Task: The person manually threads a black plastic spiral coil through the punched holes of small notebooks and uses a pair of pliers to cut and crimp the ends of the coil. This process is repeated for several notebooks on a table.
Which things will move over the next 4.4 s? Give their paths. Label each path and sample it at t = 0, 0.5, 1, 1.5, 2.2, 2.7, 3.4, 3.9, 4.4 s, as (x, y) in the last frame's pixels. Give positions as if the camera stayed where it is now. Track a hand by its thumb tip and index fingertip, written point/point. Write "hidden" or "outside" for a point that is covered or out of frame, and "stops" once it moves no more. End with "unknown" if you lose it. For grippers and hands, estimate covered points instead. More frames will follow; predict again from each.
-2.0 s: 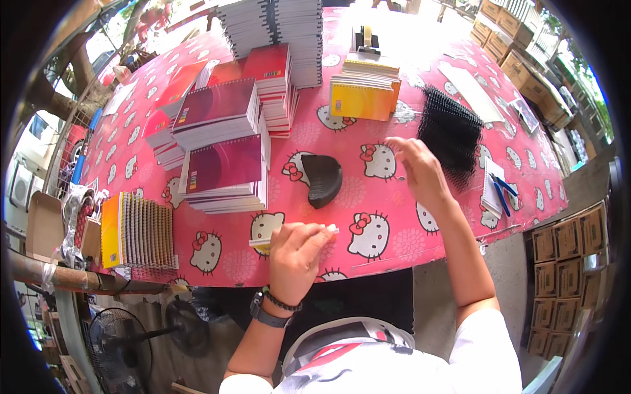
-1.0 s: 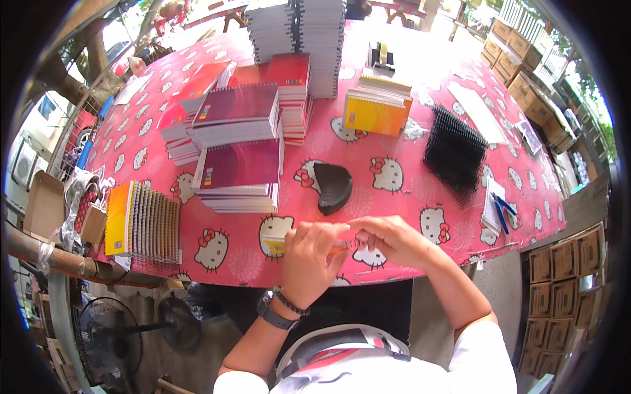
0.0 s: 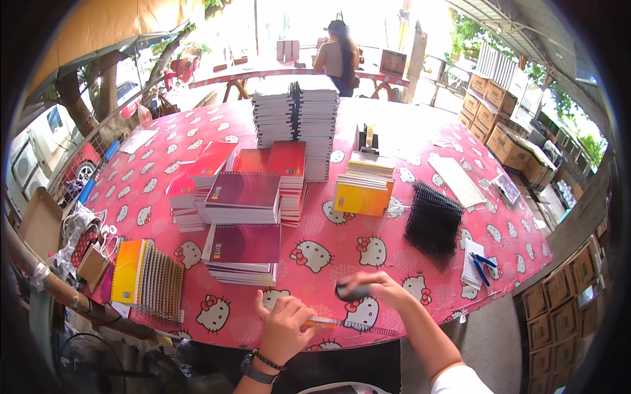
black rubber pad: (353, 291) (350, 307) (340, 304) (326, 305) (338, 283) (322, 280) stops
small yellow notebook: (308, 321) (307, 323) (290, 321) (298, 320) (308, 316) (317, 312) (311, 320) (307, 334) (304, 327)
black spiral coil: (367, 328) (363, 331) (343, 330) (329, 322) (328, 316) (310, 300) (309, 307) (305, 322) (304, 316)
left hand: (322, 323)/(312, 317) (323, 328)/(317, 316) (296, 322)/(286, 301) (288, 320)/(287, 309) (292, 318)/(290, 305) (307, 304)/(303, 293) (305, 307)/(303, 303) (307, 317)/(301, 310) (320, 318)/(307, 302)
right hand: (366, 293)/(346, 290) (349, 319)/(338, 308) (347, 319)/(330, 303) (335, 310)/(321, 304) (334, 297)/(334, 271) (324, 304)/(322, 293) (318, 310)/(315, 297) (309, 322)/(312, 309) (315, 314)/(313, 302)

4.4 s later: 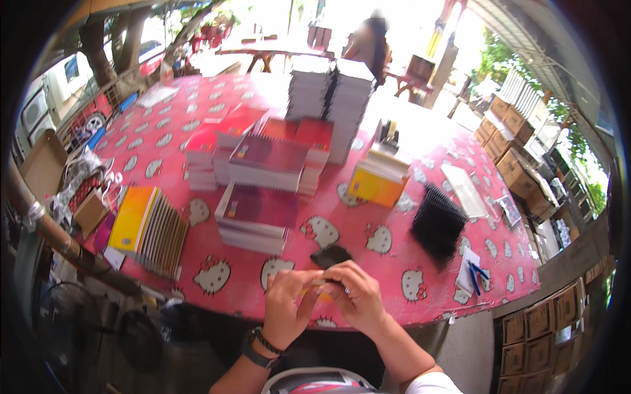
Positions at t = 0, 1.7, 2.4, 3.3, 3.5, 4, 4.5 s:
small yellow notebook: (324, 293) (145, 211) stops
small yellow notebook: (375, 188) (390, 170) (345, 283) stops
small yellow notebook: hidden (377, 185) (377, 185) (368, 205) (373, 209) stops
black spiral coil: (324, 283) (157, 217) stops
left hand: (325, 293)/(316, 275) (176, 222)/(141, 184) (327, 290)/(336, 271) (328, 294)/(338, 282) stops
right hand: (322, 288)/(324, 275) (400, 183)/(402, 179) (354, 264)/(352, 262) (383, 216)/(384, 213) (385, 228)/(384, 221) (412, 250)/(419, 240) (413, 256)/(405, 236)

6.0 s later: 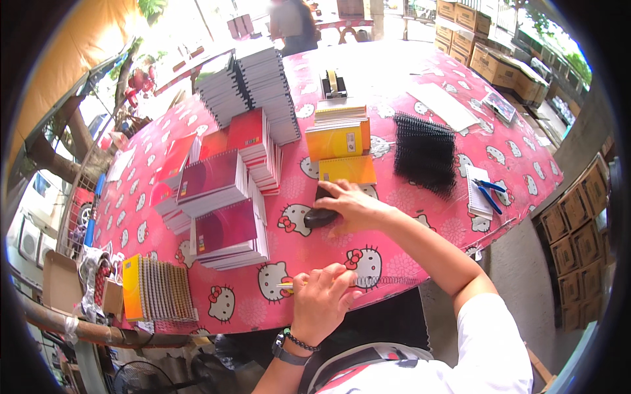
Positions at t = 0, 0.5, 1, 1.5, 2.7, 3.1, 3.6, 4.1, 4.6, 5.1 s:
black rubber pad: (321, 210) (327, 230) (352, 273) (339, 267) (327, 249) stops
small yellow notebook: (311, 286) (315, 285) (318, 290) (315, 291) (311, 287) (311, 290) (307, 288) (308, 302) (305, 299) (133, 286)
black spiral coil: (385, 281) (375, 291) (367, 297) (344, 295) (307, 275) (307, 275) (307, 278) (314, 281) (301, 283) (148, 282)
left hand: (357, 289)/(349, 280) (348, 294)/(335, 284) (330, 296)/(320, 286) (314, 295)/(277, 269) (305, 284)/(297, 277) (297, 279)/(295, 275) (301, 281)/(297, 276) (306, 284)/(302, 279) (305, 284)/(293, 266) (127, 305)/(117, 308)
right hand: (334, 233)/(319, 203) (331, 247)/(324, 223) (361, 291)/(349, 279) (347, 288)/(335, 273) (316, 280)/(301, 266) (308, 281)/(298, 264) (306, 288)/(302, 269) (308, 290)/(309, 276) (310, 279)/(301, 267) (365, 248)/(361, 230)

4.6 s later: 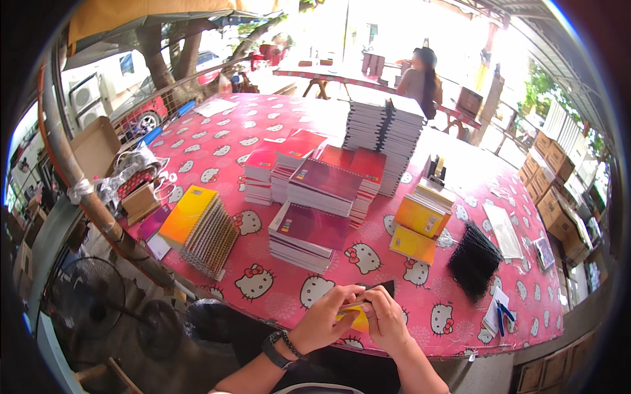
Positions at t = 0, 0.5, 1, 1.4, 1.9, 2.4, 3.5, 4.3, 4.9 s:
small yellow notebook: (356, 317) (185, 208) stops
small yellow notebook: (413, 244) (413, 244) (413, 244) (413, 244) (407, 248) (406, 259) (410, 270) (407, 252) (410, 257)
small yellow notebook: (420, 218) (420, 218) (420, 218) (420, 218) (420, 218) (420, 218) (457, 251) (420, 232) (420, 219)
black spiral coil: (356, 304) (202, 216) (200, 212) (196, 216) stops
left hand: (355, 307)/(358, 288) (165, 218)/(151, 212) (200, 226)/(192, 209) (349, 301)/(354, 291) (400, 240)/(401, 228) (398, 260)/(392, 251) (403, 268)/(401, 251) (397, 252)/(406, 248) (404, 256)/(407, 247)
right hand: (362, 305)/(363, 293) (400, 309)/(405, 294) (396, 307)/(402, 295) (387, 306)/(393, 296) (383, 312)/(388, 302) (396, 307)/(400, 296) (470, 249)/(471, 245) (431, 242)/(433, 235) (434, 225)/(444, 220)

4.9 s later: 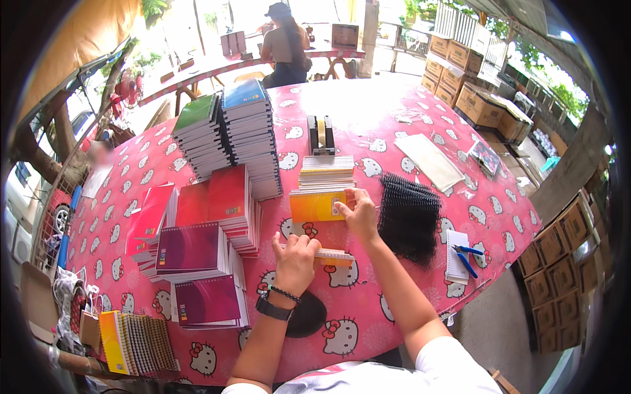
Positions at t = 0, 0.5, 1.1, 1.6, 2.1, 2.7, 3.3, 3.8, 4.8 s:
small yellow notebook: (325, 257) (315, 216) (309, 213) (339, 212) (324, 212) (323, 219) (324, 248) (332, 246) (350, 256)
small yellow notebook: (317, 206) (322, 199) (320, 204) (346, 205) (323, 199) (324, 202) (321, 214) stops
left hand: (318, 257)/(316, 247) (310, 219)/(304, 188) (310, 218)/(305, 188) (345, 236)/(336, 221) (313, 217)/(297, 193) (313, 219)/(290, 194) (316, 246)/(299, 224) (316, 247)/(310, 236) (336, 247)/(334, 226)
right hand: (338, 202)/(347, 190) (339, 195)/(337, 201) (312, 212)/(321, 203) (330, 242)/(339, 225) (347, 232)/(355, 211) (341, 214)/(347, 208) (349, 244)/(351, 242) (326, 274)/(332, 256) (364, 254)/(362, 247)

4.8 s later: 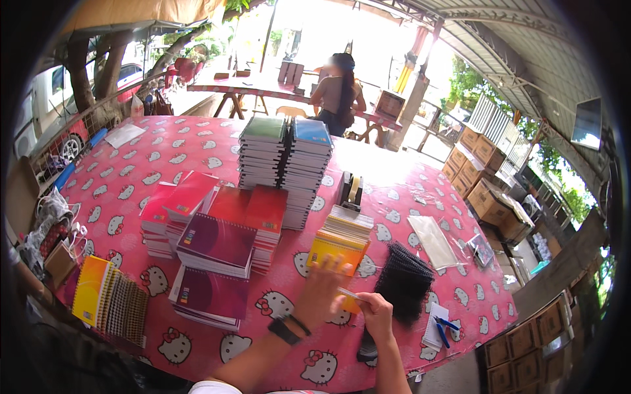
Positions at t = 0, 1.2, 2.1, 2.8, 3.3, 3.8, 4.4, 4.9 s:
black rubber pad: (368, 346) (368, 346) (368, 346) (368, 346) (369, 342) (420, 333) (355, 341) (350, 332)
small yellow notebook: (345, 299) (326, 297) (320, 307) (320, 306) (314, 305) (316, 323) (314, 328) (312, 321)
black spiral coil: hidden (390, 309) (366, 319) (356, 324) (358, 329) (361, 339) (339, 345) (346, 349)
left hand: (337, 288)/(342, 269) (336, 302)/(345, 295) (331, 311)/(335, 308) (339, 318)/(345, 308) (344, 327)/(348, 318) (327, 335)/(326, 330) (325, 339)/(327, 325) (320, 329)/(308, 291)
right hand: (357, 301)/(357, 295) (375, 315)/(380, 307) (361, 320)/(357, 311) (353, 323)/(356, 300) (368, 352)/(365, 330) (401, 347)/(412, 327) (354, 345)/(347, 332) (350, 339)/(342, 327)

